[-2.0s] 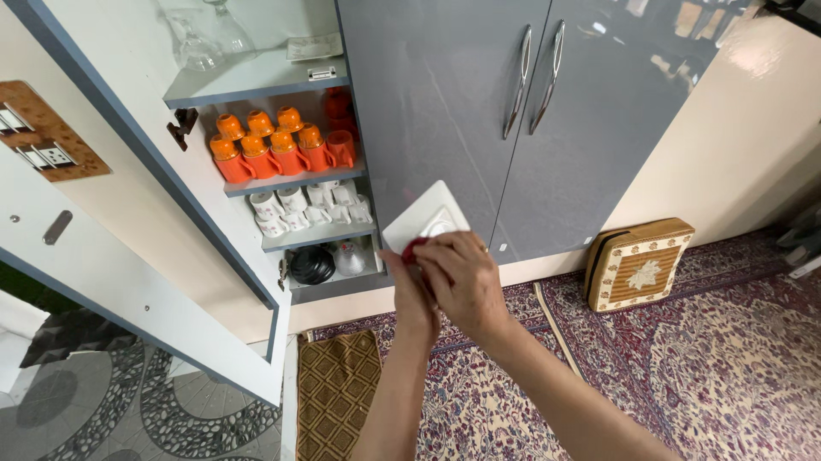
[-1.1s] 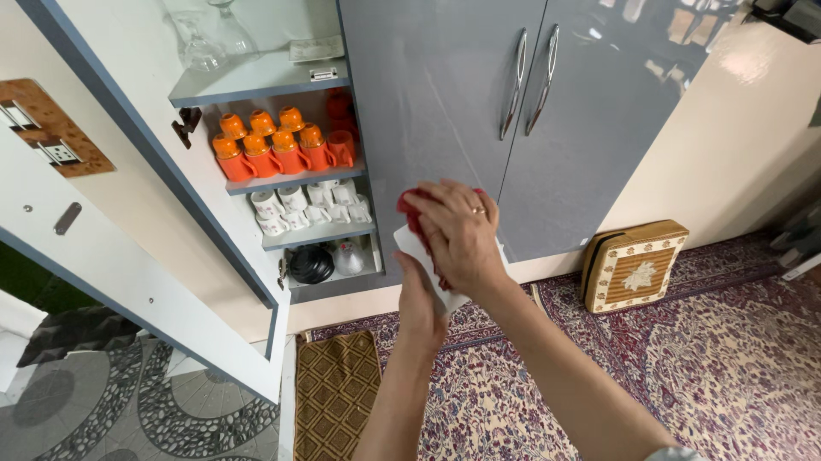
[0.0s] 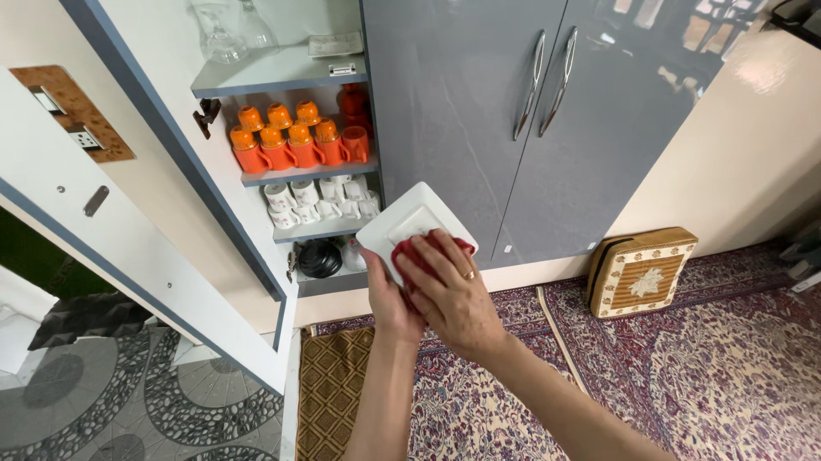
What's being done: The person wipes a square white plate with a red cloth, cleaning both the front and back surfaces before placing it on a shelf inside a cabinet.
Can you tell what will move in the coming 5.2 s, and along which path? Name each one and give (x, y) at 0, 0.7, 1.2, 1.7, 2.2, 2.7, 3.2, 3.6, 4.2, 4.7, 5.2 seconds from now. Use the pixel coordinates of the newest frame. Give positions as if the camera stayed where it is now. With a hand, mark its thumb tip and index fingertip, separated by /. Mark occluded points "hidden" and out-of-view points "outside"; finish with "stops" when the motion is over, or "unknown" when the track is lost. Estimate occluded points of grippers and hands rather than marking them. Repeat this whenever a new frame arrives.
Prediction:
square white plate: (417, 241) (411, 241) (435, 252) (394, 247) (410, 271) (404, 272) (403, 276) (401, 269) (393, 262) stops
red cloth: (427, 259) (435, 245) (433, 195) (415, 263) (420, 218) (418, 254) (415, 261) (402, 283) (401, 274) (387, 279) (392, 271)
left hand: (358, 252)/(397, 225) (353, 250)/(391, 222) (390, 247)/(424, 229) (384, 245)/(398, 233) (373, 248)/(408, 221) (342, 265)/(393, 226) (343, 263)/(401, 228) (338, 258)/(397, 223) (328, 251)/(385, 215) (326, 248)/(386, 215) (339, 236)/(400, 212)
right hand: (413, 292)/(402, 255) (427, 268)/(417, 230) (435, 187)/(421, 167) (417, 265)/(415, 246) (432, 228)/(430, 194) (401, 287)/(397, 248) (396, 298)/(397, 255) (380, 328)/(388, 274) (376, 328)/(387, 266) (359, 336)/(370, 265) (363, 329)/(375, 253)

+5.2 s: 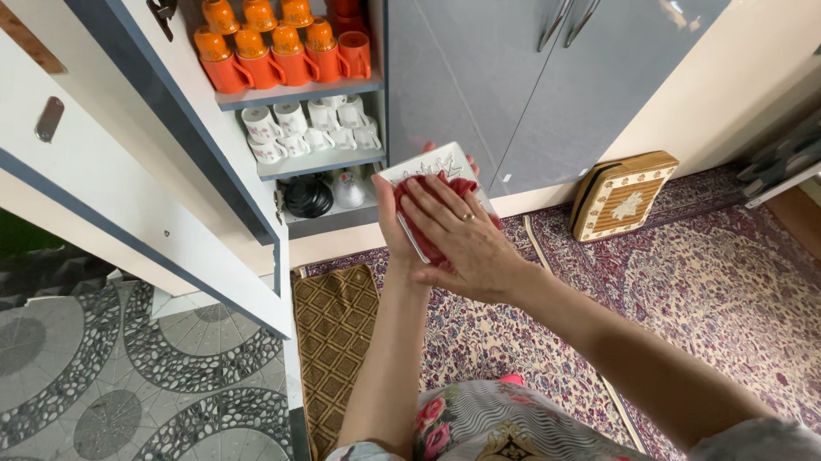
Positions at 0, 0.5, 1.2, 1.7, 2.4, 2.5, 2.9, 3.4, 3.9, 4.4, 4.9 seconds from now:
square white plate: (436, 201) (443, 198) (472, 234) (463, 221) (451, 161) (450, 157) (458, 183) (456, 197) (428, 194) (432, 200) (438, 201)
red cloth: (434, 211) (522, 162) (430, 196) (455, 179) (471, 205) (462, 214) (506, 178) (530, 108) (431, 211) (435, 227) (423, 218)
left hand: (368, 174)/(436, 141) (435, 199)/(439, 177) (463, 211)/(460, 192) (455, 205)/(460, 191) (439, 177)/(445, 161) (439, 177)/(434, 149) (394, 167)/(431, 168) (420, 173)/(428, 185) (353, 185)/(394, 174) (358, 192)/(393, 181) (363, 195)/(404, 189)
right hand: (408, 278)/(410, 192) (519, 181)/(505, 166) (450, 199)/(420, 179) (458, 182)/(437, 160) (476, 179)/(465, 171) (464, 198)/(451, 189) (493, 173)/(488, 163) (527, 88)/(530, 88) (448, 225)/(430, 202) (456, 243)/(427, 214) (448, 247)/(413, 208)

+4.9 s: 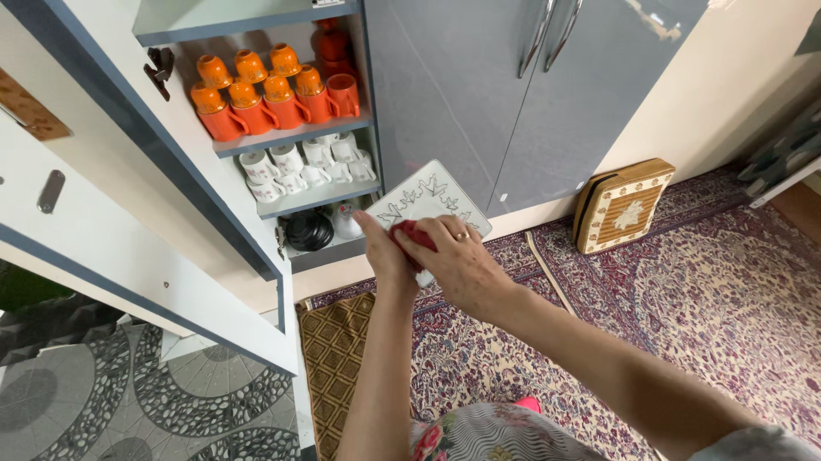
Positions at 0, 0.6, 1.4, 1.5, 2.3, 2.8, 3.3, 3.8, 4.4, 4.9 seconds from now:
square white plate: (428, 220) (431, 223) (418, 219) (434, 220) (435, 221) (435, 216) (438, 214) (440, 217) (422, 213) (403, 211)
red cloth: (413, 238) (413, 236) (452, 205) (446, 187) (453, 177) (439, 189) (415, 214) (458, 171) (447, 191) (452, 195)
left hand: (355, 218)/(395, 210) (359, 216)/(399, 212) (349, 212)/(385, 197) (366, 208)/(390, 201) (371, 214)/(401, 208) (370, 210)/(383, 214) (368, 213)/(411, 209) (375, 213)/(405, 197) (354, 218)/(394, 195) (336, 220)/(370, 197)
right hand: (440, 264)/(402, 229) (444, 263)/(401, 229) (470, 235)/(432, 201) (460, 221)/(427, 182) (461, 213)/(429, 167) (453, 225)/(417, 178) (446, 241)/(400, 202) (465, 215)/(440, 160) (454, 219)/(430, 173) (466, 232)/(434, 186)

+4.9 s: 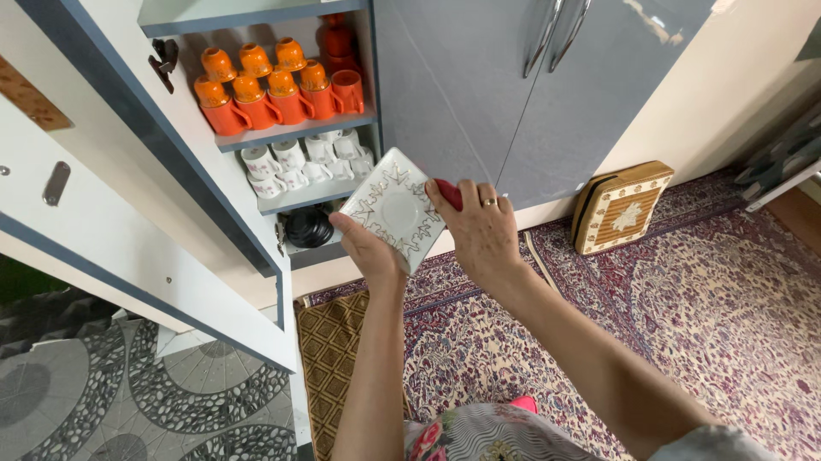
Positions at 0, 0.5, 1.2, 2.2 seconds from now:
square white plate: (399, 211) (386, 210) (419, 228) (356, 91)
red cloth: (448, 196) (429, 241) (411, 156) (403, 111)
left hand: (332, 219)/(366, 197) (315, 230)/(347, 202) (372, 214)/(398, 245) (330, 123)/(350, 166)
right hand: (461, 232)/(430, 187) (452, 273)/(406, 236) (410, 180)/(392, 143) (396, 84)/(387, 92)

